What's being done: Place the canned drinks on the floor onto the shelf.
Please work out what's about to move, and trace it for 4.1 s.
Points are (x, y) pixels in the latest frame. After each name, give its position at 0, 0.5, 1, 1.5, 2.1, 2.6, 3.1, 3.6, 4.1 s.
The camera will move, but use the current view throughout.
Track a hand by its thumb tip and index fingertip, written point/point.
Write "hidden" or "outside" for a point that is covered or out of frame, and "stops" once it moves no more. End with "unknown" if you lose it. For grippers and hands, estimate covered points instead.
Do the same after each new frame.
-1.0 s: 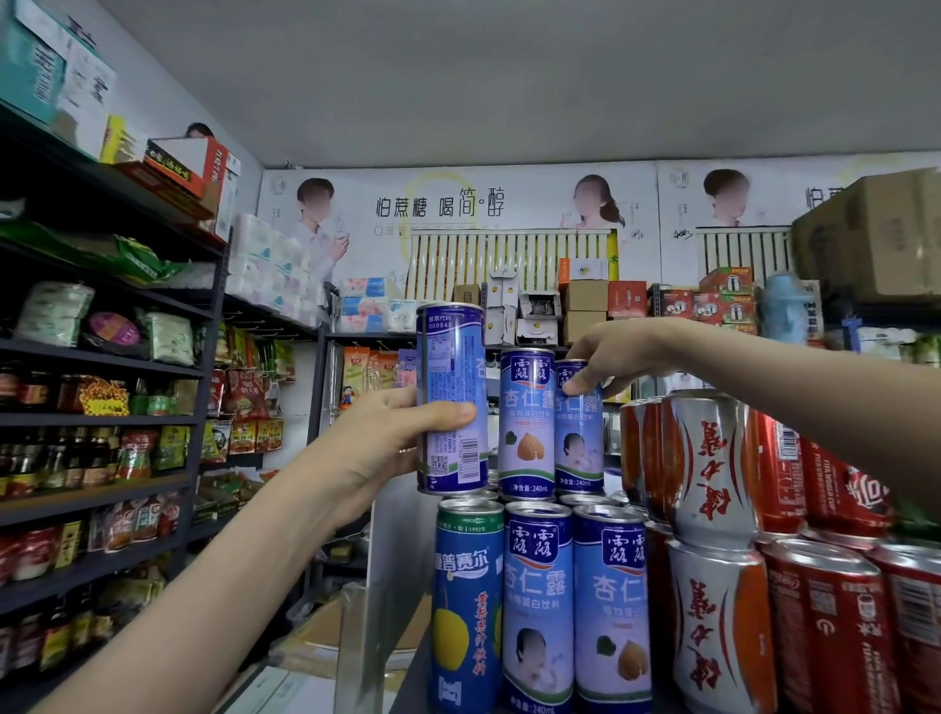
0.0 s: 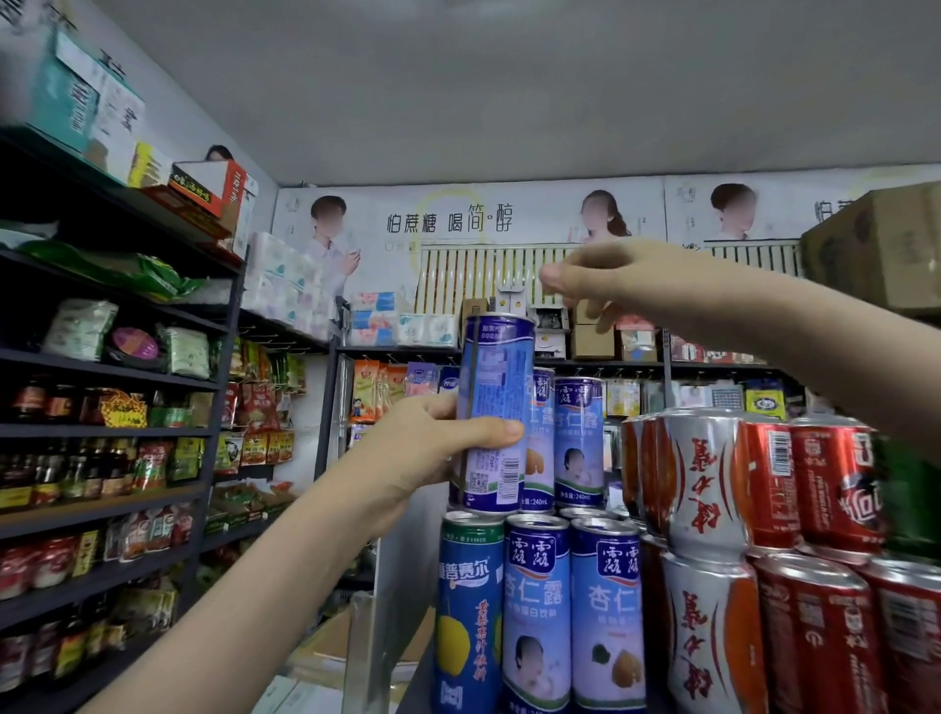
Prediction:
blue Lulu almond drink can: (496, 412) (588, 397) (620, 399) (592, 441) (585, 443) stops
left hand: (524, 443)/(516, 422) (605, 430)/(609, 412) (521, 359)/(502, 324) (542, 420)/(514, 343) (540, 445)/(500, 352) (541, 448)/(503, 353) (539, 453)/(501, 354) (548, 456)/(497, 384) (551, 451)/(484, 369)
right hand: (540, 277)/(535, 295) (596, 324)/(574, 315) (606, 336)/(614, 344) (569, 385)/(590, 383) (560, 385)/(588, 382) (558, 404)/(584, 395) (555, 409)/(582, 400) (553, 400)/(585, 362) (586, 381)/(587, 326)

